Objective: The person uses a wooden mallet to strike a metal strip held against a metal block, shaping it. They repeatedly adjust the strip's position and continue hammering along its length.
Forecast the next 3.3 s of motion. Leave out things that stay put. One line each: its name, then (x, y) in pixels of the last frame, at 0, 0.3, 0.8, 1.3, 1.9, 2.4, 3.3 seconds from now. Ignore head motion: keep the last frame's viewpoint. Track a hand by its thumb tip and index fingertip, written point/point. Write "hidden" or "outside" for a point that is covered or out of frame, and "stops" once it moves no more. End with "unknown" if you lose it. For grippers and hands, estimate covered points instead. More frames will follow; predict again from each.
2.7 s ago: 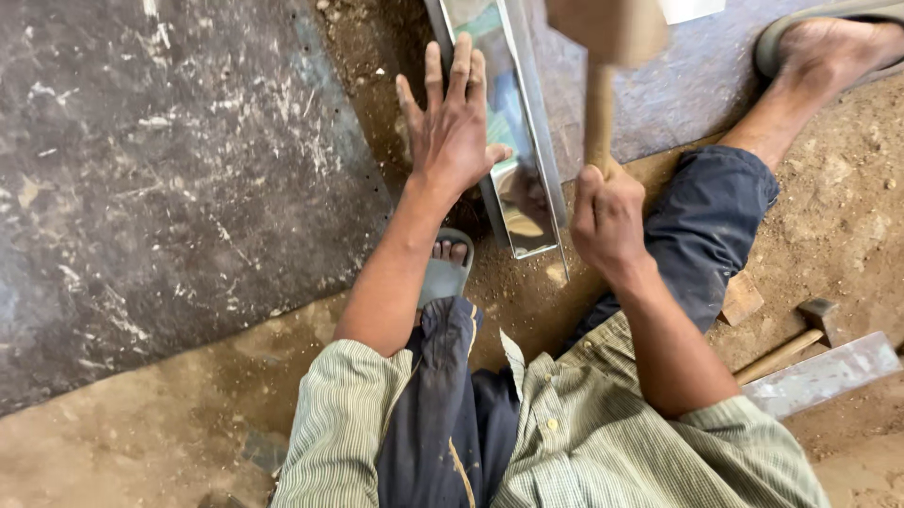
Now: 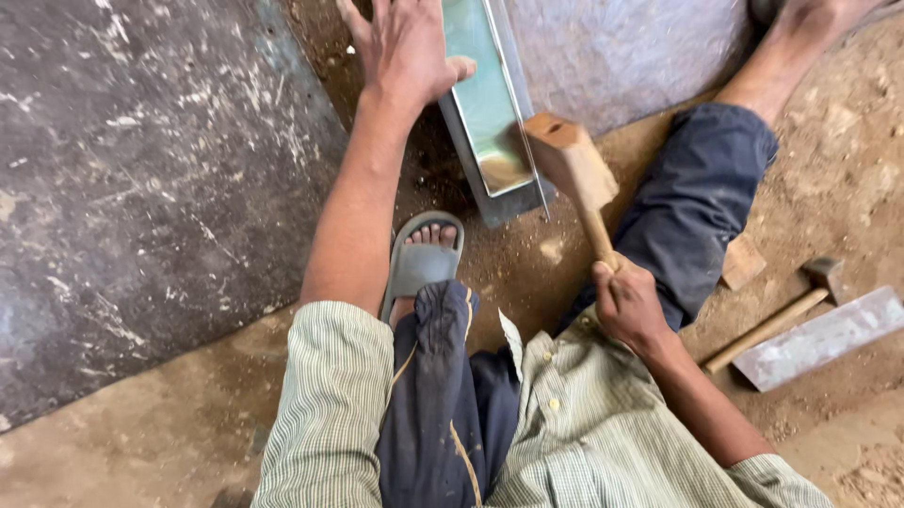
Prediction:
wooden mallet: (579, 183) (583, 116) (526, 33) outside (615, 104) stops
shiny folded metal strip: (483, 78) (474, 42) (480, 96) (481, 99) (455, 122) (466, 123) (531, 204)
long thin wire rod: (501, 56) (501, 56) (501, 56) (501, 56) outside outside (429, 71)
left hand: (469, 69)/outside (473, 76)/outside (487, 132)/(439, 16) (490, 139)/(445, 30) (440, 99)/(427, 72) (462, 103)/(438, 69) (313, 26)/outside
right hand: (605, 264)/(603, 278) (605, 219)/(600, 235) (567, 150)/(575, 184) (575, 103)/(575, 143) (562, 213)/(576, 207) (516, 235)/(529, 246) (593, 309)/(619, 261)

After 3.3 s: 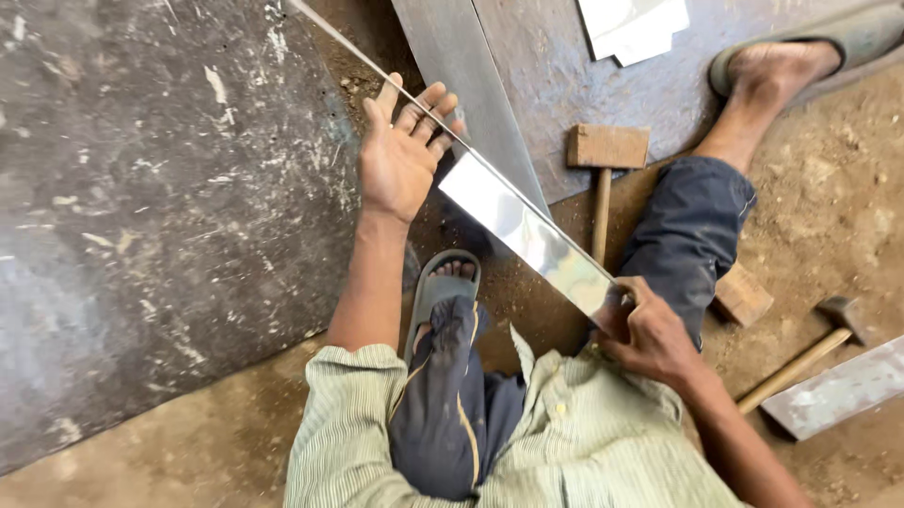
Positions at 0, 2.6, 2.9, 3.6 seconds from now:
shiny folded metal strip: (534, 240) outside outside outside
long thin wire rod: (438, 123) hidden (410, 165) (345, 265)
left hand: (366, 107)/(399, 85) outside (243, 479)/(225, 481) (441, 198)/(432, 196)

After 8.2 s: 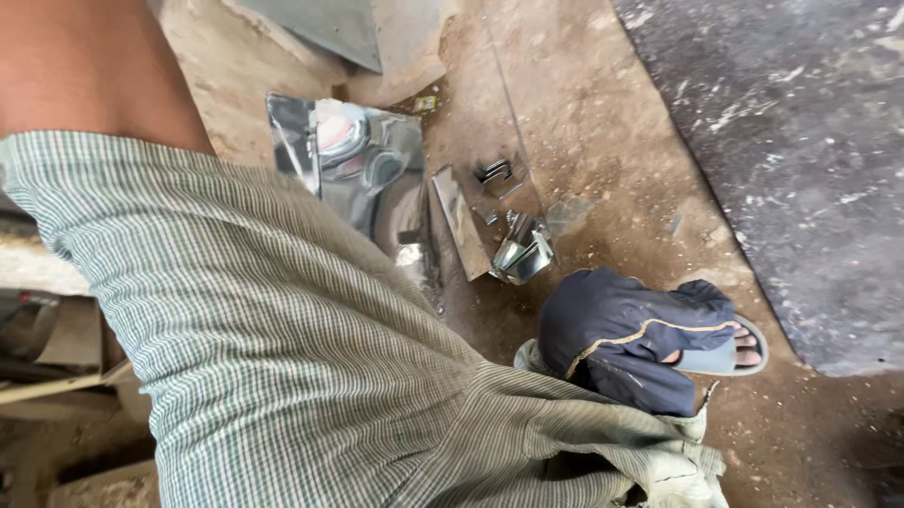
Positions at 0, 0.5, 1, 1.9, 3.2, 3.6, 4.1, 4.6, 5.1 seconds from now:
small wooden block: hidden hidden outside outside outside outside outside (884, 305) (884, 305)

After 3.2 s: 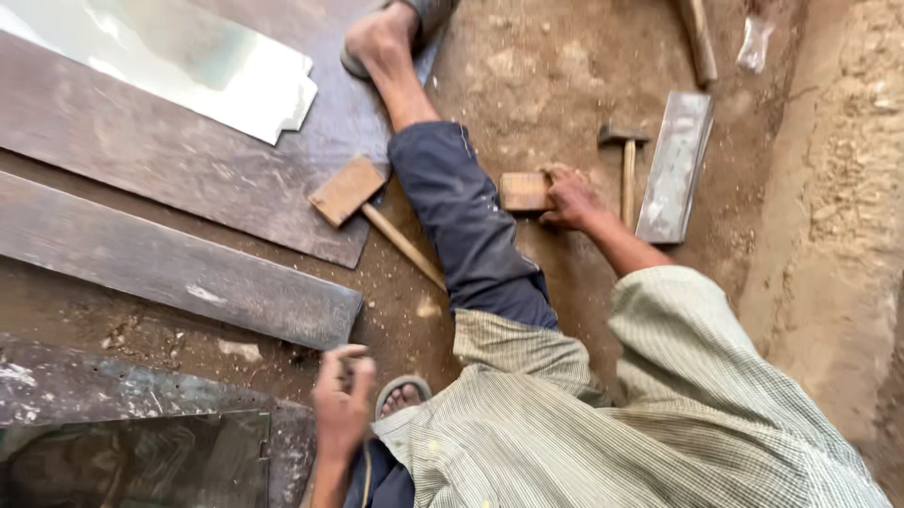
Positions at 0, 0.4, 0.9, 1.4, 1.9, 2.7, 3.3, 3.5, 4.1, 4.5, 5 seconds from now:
small wooden block: (527, 192) (490, 154) (204, 460) (220, 471) (220, 471) (41, 304) hidden hidden hidden hidden hidden
long steel rail: (155, 257) (155, 257) (61, 232) (228, 299) (245, 292) (170, 265) (213, 268) (224, 286) (257, 322) (250, 331) (250, 331)
left hand: (363, 366)/(359, 356) (418, 353)/(382, 316) (246, 439)/(168, 454) (346, 334)/(359, 353) (342, 340)/(343, 344) (87, 323)/outside (328, 239)/(311, 251) (326, 256)/(305, 263) (277, 321)/(272, 315) (301, 363)/(289, 358) (302, 360)/(293, 359)
right hand: (542, 222)/(555, 205) (496, 207)/(502, 173) (356, 306)/(360, 291) (328, 307)/(352, 301) (334, 292)/(347, 287) (335, 294)/(350, 283) (342, 295)/(357, 282) (340, 309)/(355, 296) (326, 359)/(336, 337) (387, 315)/(398, 304) (388, 312)/(400, 303)

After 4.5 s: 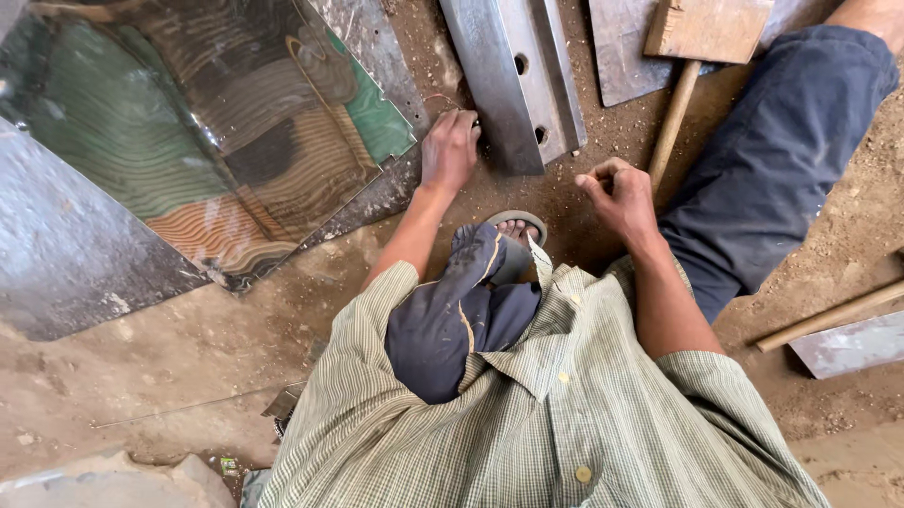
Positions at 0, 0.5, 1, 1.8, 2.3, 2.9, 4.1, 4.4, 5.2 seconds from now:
large reflective metal sheet: (205, 120) (205, 120) (205, 120) (205, 120) (236, 138) (268, 173) (236, 157) (207, 128) (207, 128)
small steel-headed hammer: (840, 313) (840, 313) (840, 313) (868, 307) (679, 182) (448, 99) (500, 146) (667, 238) (681, 228)
left hand: (474, 131)/(472, 117) (474, 129)/(472, 120) (462, 154)/(463, 142) (461, 126)/(457, 111) (368, 130)/(340, 111) (374, 133)/(345, 116) (371, 132)/(345, 113) (457, 135)/(454, 117) (478, 135)/(475, 132)
right hand: (579, 178)/(593, 179) (579, 176)/(592, 179) (855, 234)/(901, 261) (862, 273)/(862, 277) (686, 217)/(681, 246) (491, 110)/(522, 144) (532, 205)/(559, 217) (662, 288)/(677, 287) (672, 283)/(683, 295)

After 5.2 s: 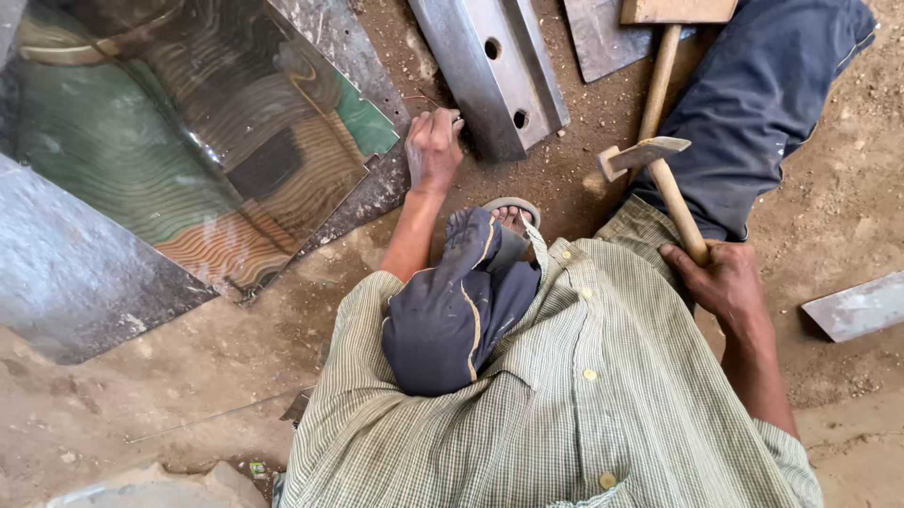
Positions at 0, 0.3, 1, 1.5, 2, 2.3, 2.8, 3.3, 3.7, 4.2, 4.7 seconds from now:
large reflective metal sheet: (191, 134) (191, 134) (191, 134) (191, 134) (191, 134) (191, 134) (191, 134) (191, 134) (191, 134) (191, 134) (210, 141)
small steel-headed hammer: (670, 195) (669, 191) (663, 185) (571, 160) (483, 107) (469, 111) (462, 122) (442, 171) (461, 134) (451, 141) (558, 105)
small metal nail: (459, 123) (455, 119) (416, 96) (441, 82) (441, 82) (437, 88) (444, 88) (452, 87) hidden hidden hidden
left hand: (457, 123)/(453, 119) (452, 122)/(451, 117) (426, 96)/(422, 93) (447, 87)/(440, 75) (450, 91)/(442, 84) (450, 94)/(442, 80) (449, 96)/(442, 81) (400, 156)/(393, 138) (383, 179)/(378, 164) (380, 193)/(378, 181) (330, 198)/(341, 189)
right hand: (666, 251)/(680, 262) (666, 249)/(682, 263) (665, 246)/(680, 259) (601, 223)/(614, 228) (528, 165)/(551, 187) (521, 164)/(545, 188) (513, 173)/(534, 188) (499, 199)/(513, 204) (500, 189)/(517, 199) (501, 179)/(517, 187) (581, 179)/(593, 199)

